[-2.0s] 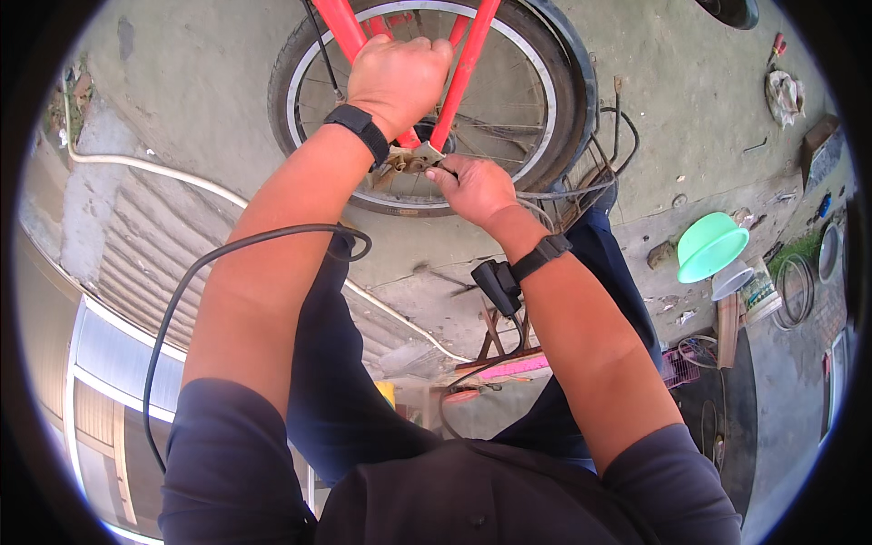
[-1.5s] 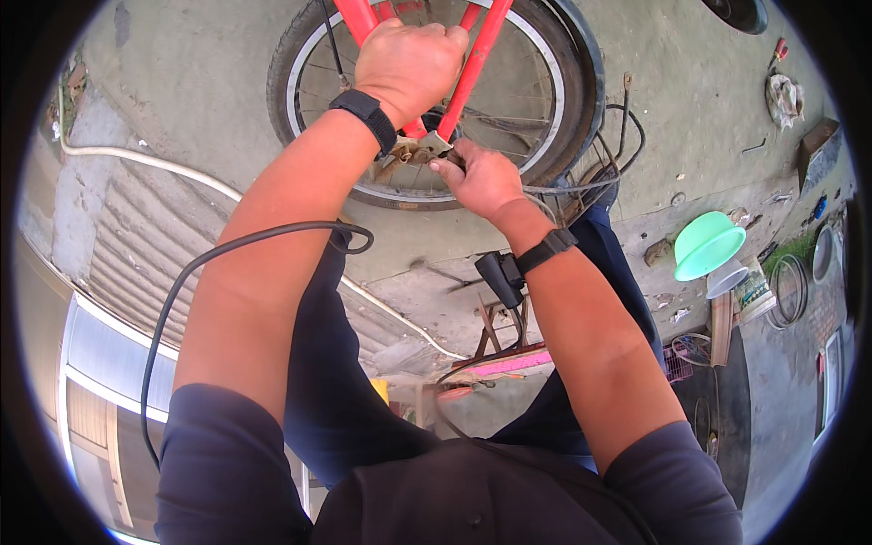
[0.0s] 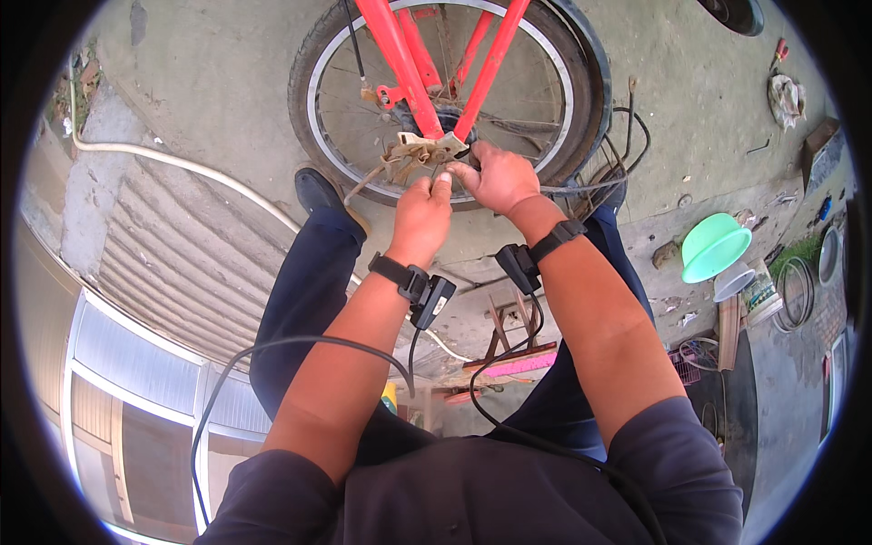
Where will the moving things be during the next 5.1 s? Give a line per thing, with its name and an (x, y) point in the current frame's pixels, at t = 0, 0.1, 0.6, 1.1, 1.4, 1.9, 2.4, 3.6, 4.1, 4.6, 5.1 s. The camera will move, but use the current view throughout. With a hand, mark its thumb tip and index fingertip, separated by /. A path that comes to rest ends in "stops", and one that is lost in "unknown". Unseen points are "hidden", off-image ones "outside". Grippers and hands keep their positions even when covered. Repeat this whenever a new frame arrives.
red bicycle: (443, 82) (445, 82) (444, 81) (447, 79) (451, 73) (454, 67) (454, 70) (443, 58) (451, 66) (444, 72) (443, 74)
left hand: (447, 171)/(443, 191) (456, 165)/(462, 187) (451, 159)/(470, 178) (445, 163)/(452, 178) (354, 22)/(346, 27) (386, 21)/(364, 39) (383, 18)/(383, 28) (375, 22)/(379, 30) (381, 37)/(373, 42) (390, 171)/(376, 159) (392, 166)/(382, 151)

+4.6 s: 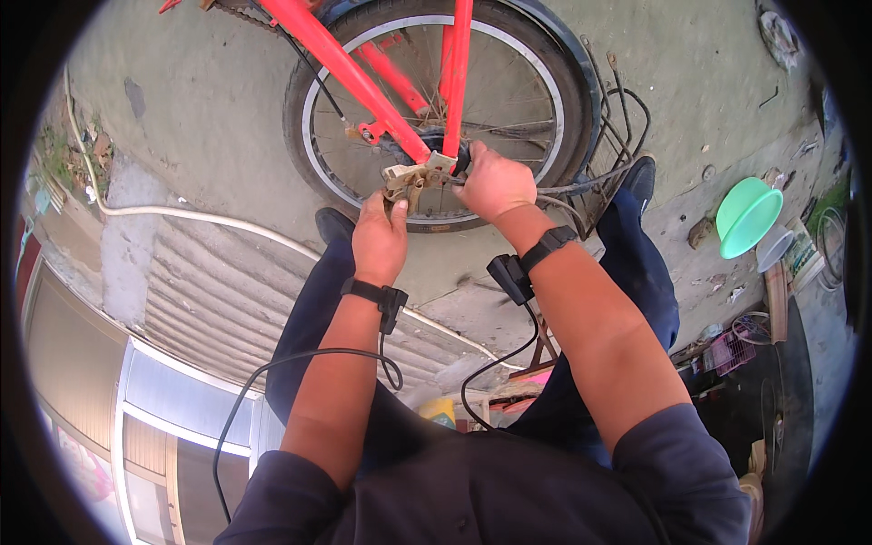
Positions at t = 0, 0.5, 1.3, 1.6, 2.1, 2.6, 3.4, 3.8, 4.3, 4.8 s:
red bicycle: (429, 93) (429, 95) (430, 96) (427, 97) (429, 97) (429, 96) (415, 93) (417, 78) (409, 87) (431, 109)
left hand: (398, 200)/(384, 189) (399, 194)/(387, 181) (435, 204)/(435, 191) (434, 202)/(430, 191) (442, 185)/(397, 176) (442, 183)/(405, 175) (427, 192)/(393, 181) (412, 207)/(405, 206) (424, 244)/(423, 249) (459, 256)/(455, 257)
right hand: (457, 187)/(478, 162) (458, 187)/(478, 162) (465, 186)/(480, 157) (467, 186)/(480, 157) (465, 183)/(480, 157) (466, 182)/(479, 163) (462, 175)/(468, 163) (457, 173)/(459, 161) (458, 173)/(460, 157) (467, 172)/(479, 148)

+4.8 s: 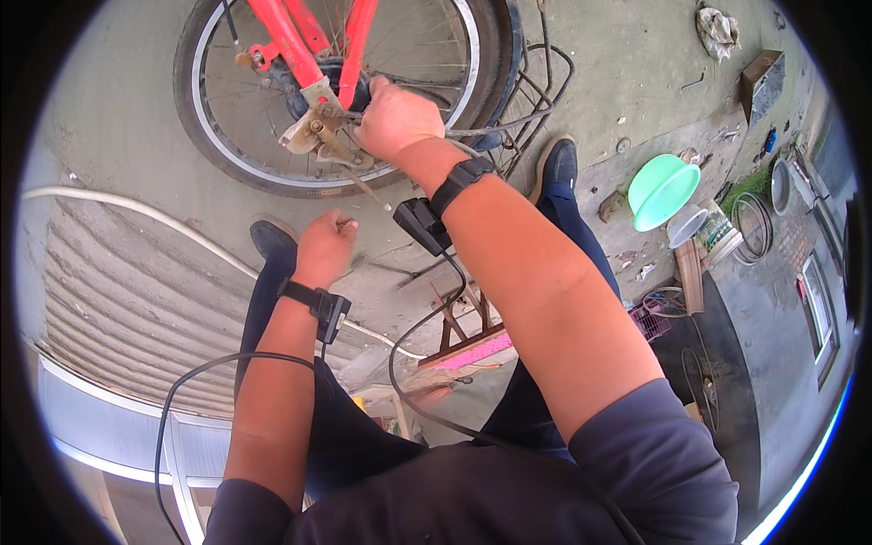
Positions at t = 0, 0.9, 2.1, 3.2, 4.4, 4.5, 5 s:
red bicycle: (334, 54) (354, 110) (343, 78) (334, 59) stops
left hand: (353, 224)/(349, 227) (475, 192)/(479, 183) (362, 238)/(365, 230) (337, 120)/(328, 106) (335, 107)/(321, 99) (335, 110)/(326, 99) (332, 110)/(319, 96)
right hand: (365, 123)/(381, 99) (359, 97)/(373, 88) (373, 93)/(391, 70) (366, 108)/(382, 84) stops

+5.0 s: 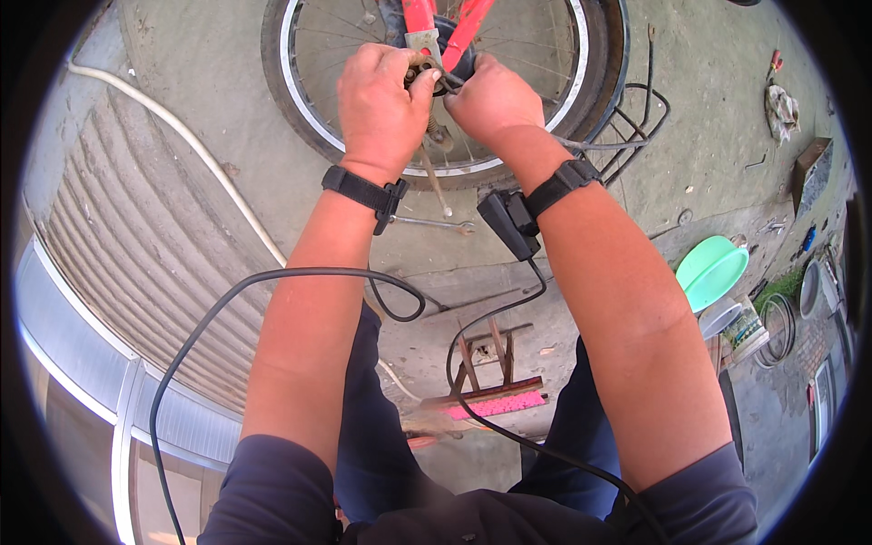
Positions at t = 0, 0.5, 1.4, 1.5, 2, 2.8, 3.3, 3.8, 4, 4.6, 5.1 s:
red bicycle: (440, 37) (441, 38) (440, 38) (439, 38) (439, 39) (441, 41) (442, 45) (439, 78) (440, 76) (442, 44) (440, 34)
silver combination wrench: (432, 222) (432, 222) (432, 222) (432, 222) (432, 222) (432, 222) (432, 222) (432, 222) (430, 221) (274, 165) (349, 115)
left hand: (426, 77)/(419, 56) (430, 76)/(425, 57) (434, 79)/(423, 61) (435, 78)/(418, 64) (431, 76)/(421, 65) (406, 95)/(382, 72) (367, 198)/(354, 193) (412, 227)/(416, 232) (420, 212)/(424, 222) (229, 165)/(243, 159) (382, 102)/(374, 105)
right hand: (455, 95)/(480, 80) (460, 92)/(479, 80) (459, 92)/(477, 80) (460, 92)/(478, 80) (453, 95)/(478, 80) (456, 95)/(476, 78) (459, 91)/(479, 72) (455, 77)/(474, 66) (459, 78)/(480, 68) (459, 90)/(482, 74) (460, 93)/(478, 76)

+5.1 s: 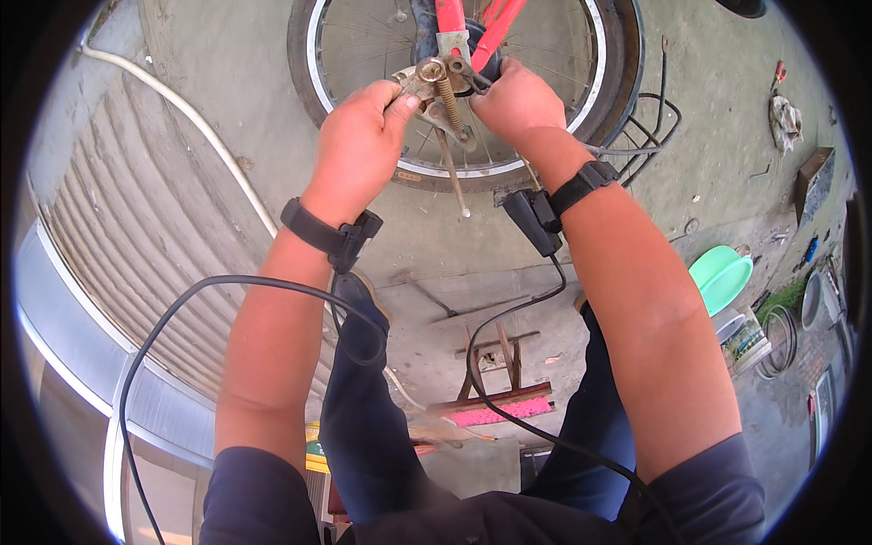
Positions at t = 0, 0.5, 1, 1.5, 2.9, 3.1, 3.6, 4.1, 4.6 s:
silver combination wrench: (381, 106) (379, 71) (378, 57) (433, 20) (383, 50) (415, 17) (414, 25) (406, 19) (386, 40)
left hand: (410, 99)/(401, 102) (424, 65)/(408, 62) (418, 60)/(403, 54) (437, 34)/(434, 25) (421, 53)/(409, 44) (429, 39)/(422, 32) (426, 44)/(424, 39) (426, 41)/(421, 35) (418, 54)/(410, 48)

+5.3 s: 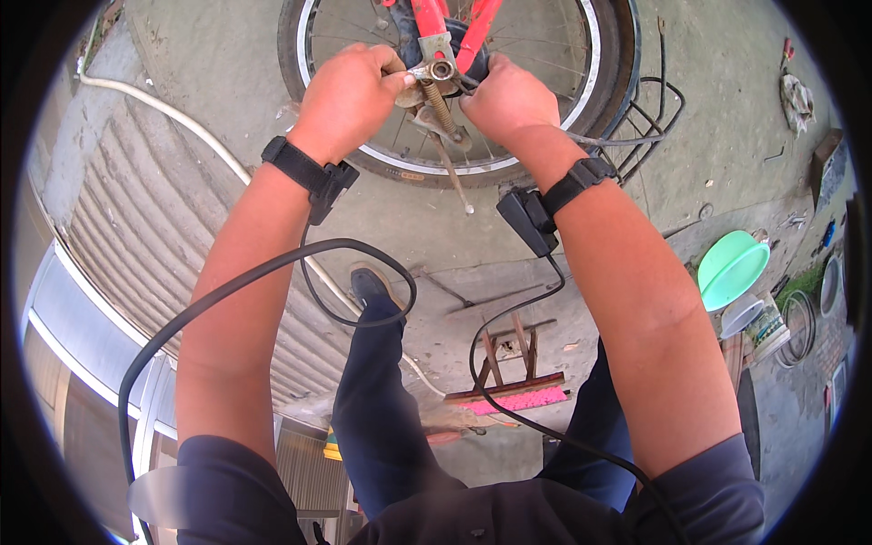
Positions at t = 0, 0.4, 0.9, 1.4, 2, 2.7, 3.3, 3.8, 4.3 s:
red bicycle: (455, 38) (456, 40) (455, 38) (454, 39) (455, 30) (450, 35) (456, 50) (454, 33) (458, 8)
silver combination wrench: (365, 90) (361, 62) (365, 52) (363, 54) (533, 46) (523, 69) (536, 60) (413, 188) (405, 363)
left hand: (408, 77)/(392, 78) (406, 65)/(393, 57) (372, 58)/(350, 41) (306, 39)/(304, 44) (585, 51)/(578, 33) (538, 73)/(537, 63) (536, 62)/(523, 57) (426, 208)/(418, 213) (409, 360)/(411, 364)
right hand: (480, 94)/(491, 80) (475, 100)/(491, 82) (473, 97)/(492, 81) (478, 97)/(491, 80) (467, 100)/(481, 82) (472, 101)/(486, 78) (471, 89)/(484, 79) (468, 88)/(493, 70) (494, 117)/(526, 67)

